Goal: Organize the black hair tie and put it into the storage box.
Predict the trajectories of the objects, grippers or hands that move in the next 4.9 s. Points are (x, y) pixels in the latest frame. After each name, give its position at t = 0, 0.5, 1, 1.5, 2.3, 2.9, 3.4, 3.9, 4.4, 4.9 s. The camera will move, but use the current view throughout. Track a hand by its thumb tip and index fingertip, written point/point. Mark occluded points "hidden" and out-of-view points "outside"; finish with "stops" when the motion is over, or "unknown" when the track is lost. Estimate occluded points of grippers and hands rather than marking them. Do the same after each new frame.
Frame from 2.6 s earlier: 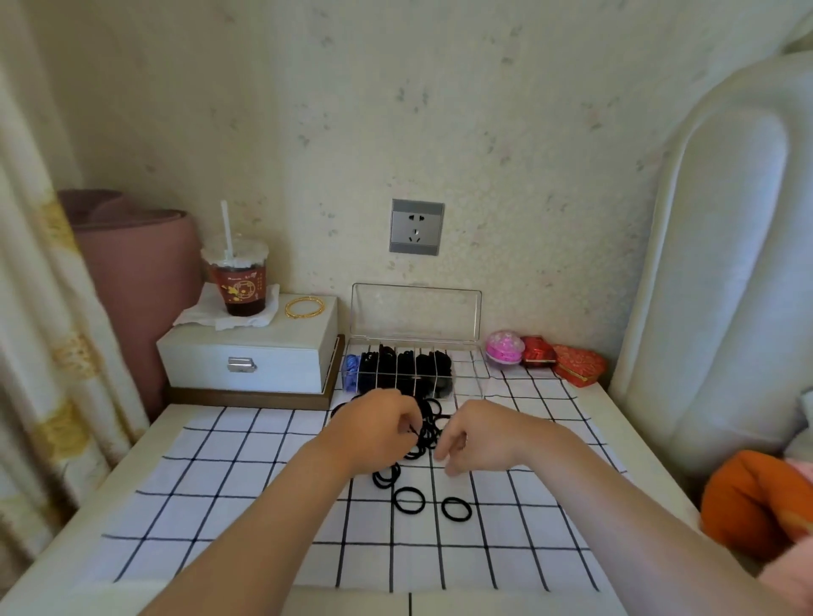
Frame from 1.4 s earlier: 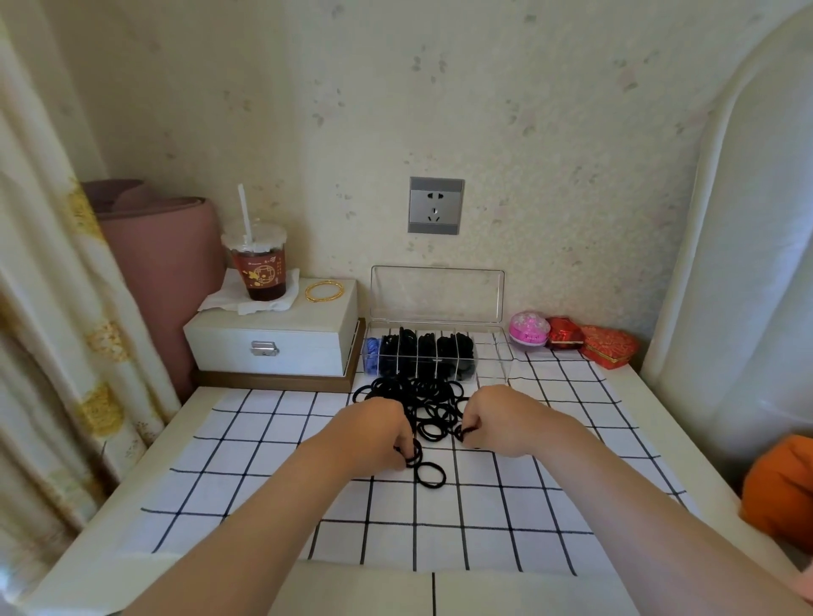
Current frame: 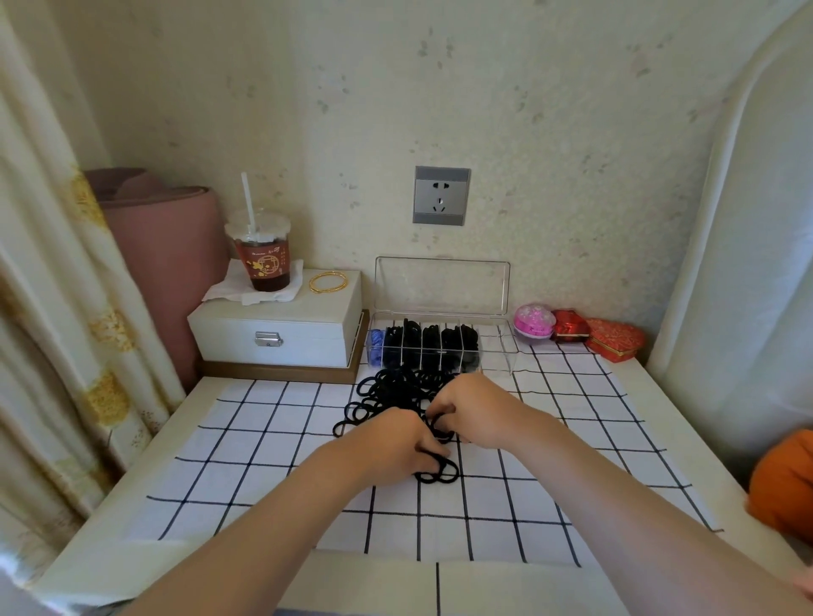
bunch of black hair ties: (438, 425) (435, 427) (434, 437) (433, 465) (417, 396) (419, 397) (435, 388) (452, 352) (484, 320) (478, 340)
black hair tie: (427, 470) (395, 428) (359, 441) (360, 442) hidden hidden hidden hidden hidden hidden
left hand: (436, 462)/(450, 461) (401, 422)/(404, 426) (361, 426)/(364, 434) (351, 422)/(344, 425) (417, 401)/(419, 392) (413, 396)/(427, 384) (435, 377)/(446, 370) (452, 356)/(449, 342) (483, 315)/(474, 295) (473, 345)/(477, 318)
right hand: (439, 420)/(425, 418) (440, 429)/(449, 436) (437, 430)/(410, 434) (435, 451)/(420, 455) (419, 396)/(402, 395) (419, 393)/(417, 386) (426, 380)/(436, 376) (453, 353)/(454, 352) (482, 316)/(475, 316) (485, 336)/(483, 343)

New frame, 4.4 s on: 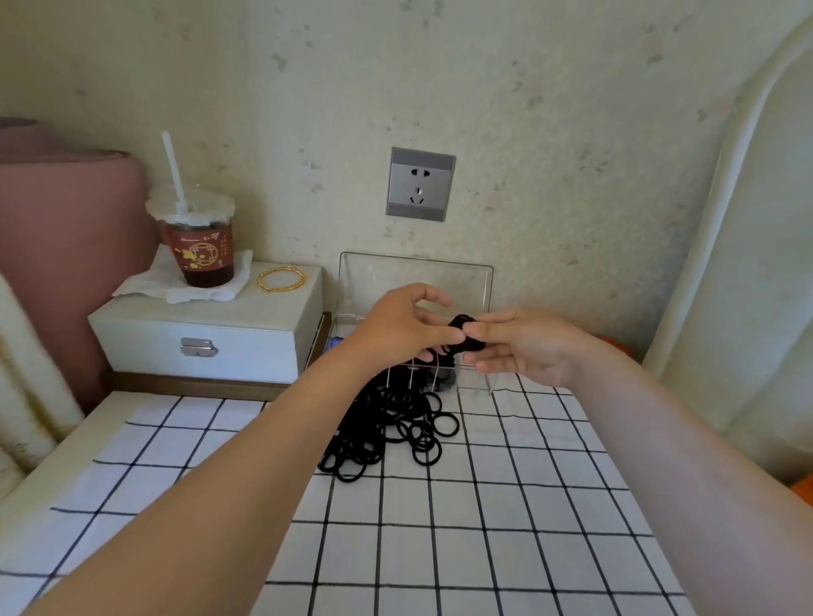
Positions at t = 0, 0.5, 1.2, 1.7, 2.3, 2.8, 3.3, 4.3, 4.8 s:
bunch of black hair ties: (465, 334) (456, 354) (461, 362) (461, 363) (466, 364) (466, 364) (466, 364) hidden hidden
bunch of black hair ties: hidden hidden hidden hidden hidden (407, 444) (401, 426) (392, 420) (392, 408)
left hand: (466, 329)/(454, 303) (451, 361)/(456, 329) (457, 376)/(455, 336) (449, 377)/(452, 323) (365, 426)/(385, 415) (355, 443)/(380, 426) (322, 465)/(337, 440) (334, 468)/(344, 446) (345, 430)/(349, 428)
right hand: (463, 330)/(455, 329) (463, 350)/(462, 358) (473, 363)/(467, 378) (474, 357)/(456, 359) (433, 429)/(408, 409) (408, 440)/(414, 447) (400, 428)/(377, 429) (394, 417)/(382, 427) (397, 401)/(378, 410)

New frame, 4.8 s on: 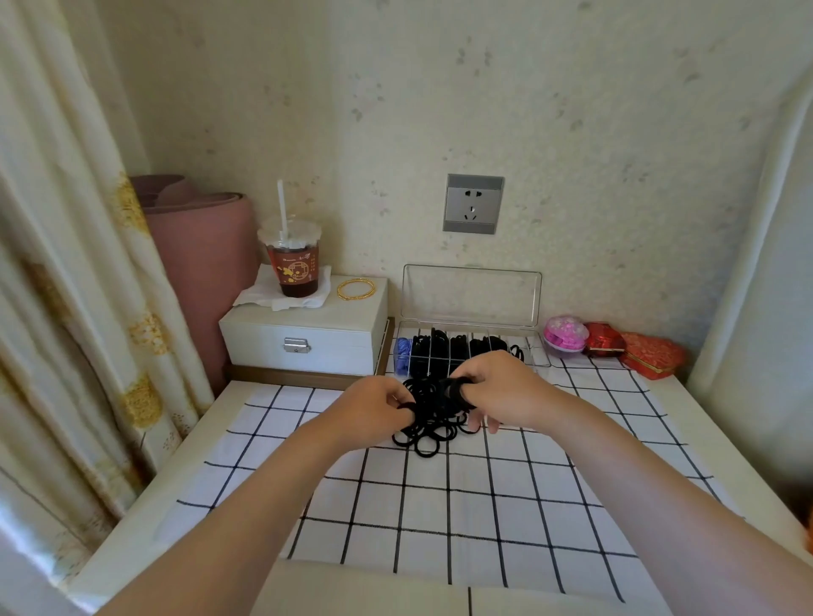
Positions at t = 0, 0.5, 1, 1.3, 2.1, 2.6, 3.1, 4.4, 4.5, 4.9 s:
bunch of black hair ties: (455, 394) (439, 399) (433, 400) (437, 393) (527, 331) (513, 336) (516, 346) (520, 357) stops
pile of black hair ties: (431, 417) (431, 417) (431, 417) (431, 417) (431, 417) (431, 417) (431, 417) (448, 412) (446, 415) (478, 444)
left hand: (417, 411)/(419, 410) (436, 391)/(450, 401) (427, 400)/(442, 396) (429, 390)/(448, 385) (492, 345)/(496, 332) (503, 344)/(505, 317) (515, 349)/(513, 327) (431, 426)/(434, 382) (432, 435)/(432, 387) (457, 451)/(474, 427)
right hand: (459, 388)/(444, 395) (447, 397)/(439, 402) (435, 401)/(430, 403) (438, 387)/(436, 383) (526, 327)/(530, 327) (516, 332)/(522, 343) (528, 341)/(516, 347) (465, 417)/(443, 378) (461, 425)/(437, 384) (494, 428)/(461, 424)

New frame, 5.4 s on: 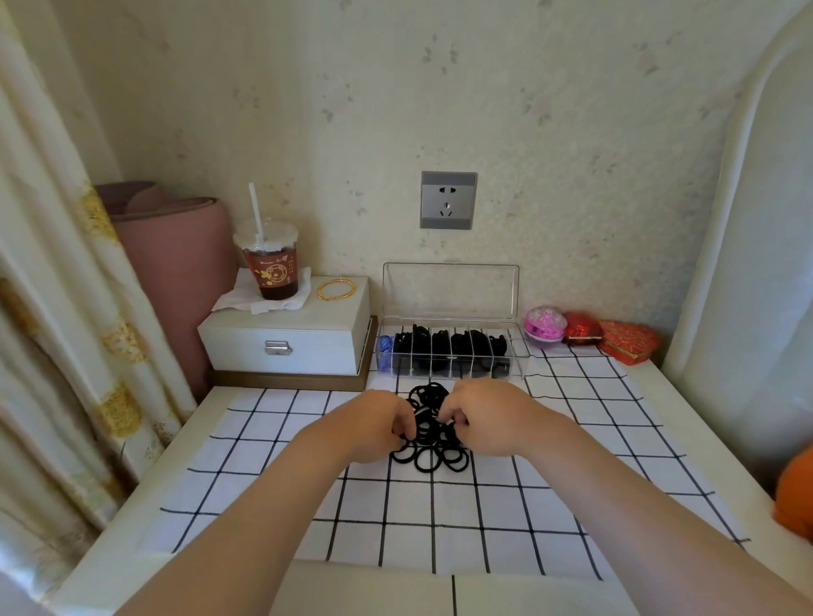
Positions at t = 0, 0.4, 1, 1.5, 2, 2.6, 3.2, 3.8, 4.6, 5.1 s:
bunch of black hair ties: hidden (454, 421) (477, 396) (445, 420) (449, 406) (458, 424) (450, 451) (439, 405) (444, 397) (470, 389)
left hand: (401, 440)/(415, 438) (403, 447)/(395, 433) (412, 395)/(421, 394) (420, 420)/(434, 409) (404, 394)/(416, 398) (407, 421)/(436, 415) (414, 414)/(426, 400) (437, 407)/(447, 404) (441, 390)/(456, 378) (459, 386)/(471, 368)
right hand: (460, 424)/(435, 421) (455, 426)/(451, 427) (484, 386)/(468, 385) (444, 432)/(450, 435) (450, 404)/(442, 409) (463, 416)/(443, 420) (459, 442)/(461, 449) (445, 395)/(434, 398) (445, 387)/(445, 377) (468, 377)/(461, 380)

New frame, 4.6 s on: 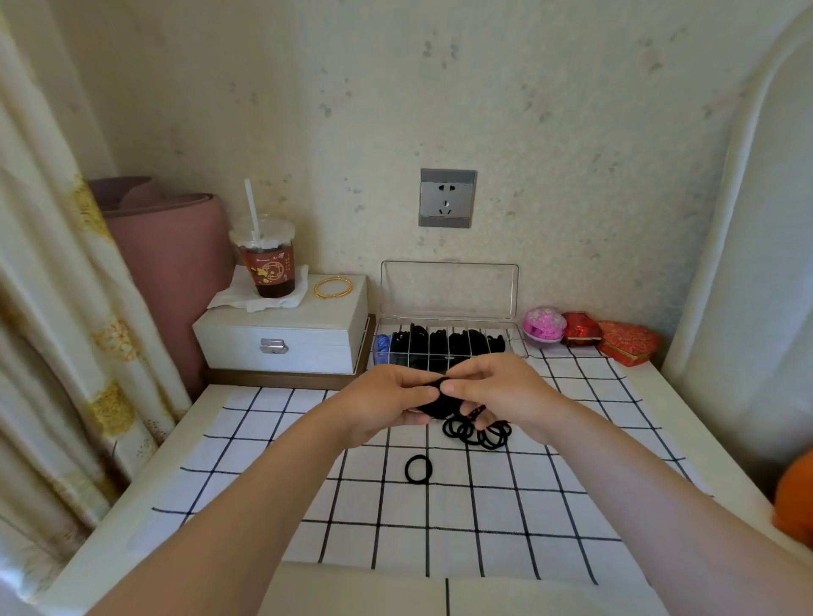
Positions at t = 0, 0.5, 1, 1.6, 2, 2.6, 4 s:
bunch of black hair ties: (441, 398) (469, 389) (506, 346) (497, 341) (494, 345) (493, 341) (499, 348)
left hand: (437, 391)/(453, 378) (456, 386)/(468, 369) (476, 339)/(487, 334) (475, 337)/(484, 317) (489, 351)/(495, 332) (490, 360)/(492, 327) (420, 451)/(430, 449)
right hand: (442, 388)/(442, 378) (465, 378)/(458, 381) (502, 339)/(500, 341) (492, 338)/(497, 346) (494, 344)/(493, 346) (494, 355)/(490, 371) (521, 422)/(508, 426)

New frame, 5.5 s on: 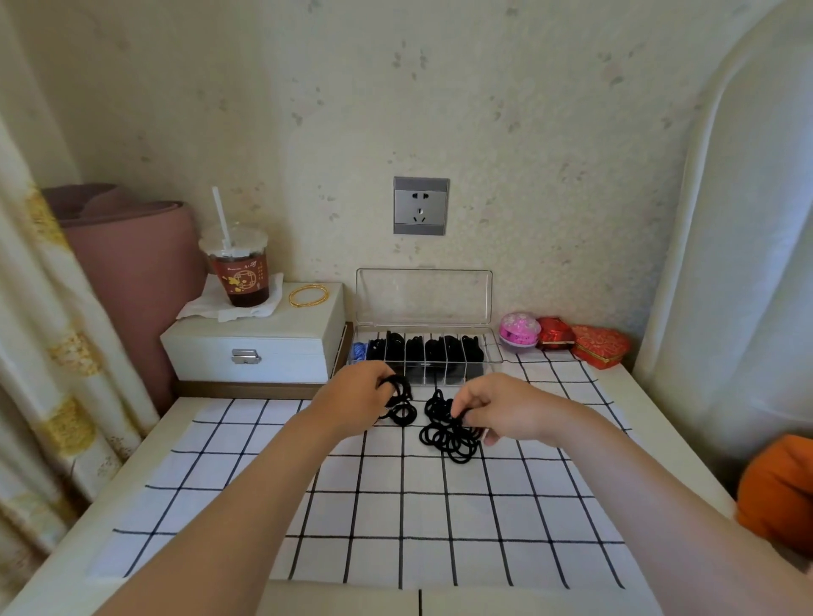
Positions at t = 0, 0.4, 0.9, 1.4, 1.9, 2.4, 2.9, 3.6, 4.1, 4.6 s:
bunch of black hair ties: (395, 389) (376, 409) (350, 424) (365, 416) (371, 407) (387, 402) (413, 395) (416, 398) (430, 387) (501, 335)
left hand: (392, 379)/(398, 383) (368, 397)/(372, 404) (346, 412)/(357, 402) (353, 404)/(365, 403) (369, 399)/(380, 398) (381, 392)/(396, 391) (409, 398)/(421, 399) (414, 396)/(431, 394) (426, 382)/(420, 374) (453, 336)/(464, 329)
right hand: (467, 417)/(451, 417) (431, 413)/(420, 410) (410, 414)/(418, 422) (402, 427)/(411, 428) (404, 426)/(423, 428) (426, 398)/(441, 414) (415, 397)/(411, 407) (418, 403)/(421, 407) (427, 382)/(422, 382) (498, 332)/(502, 332)

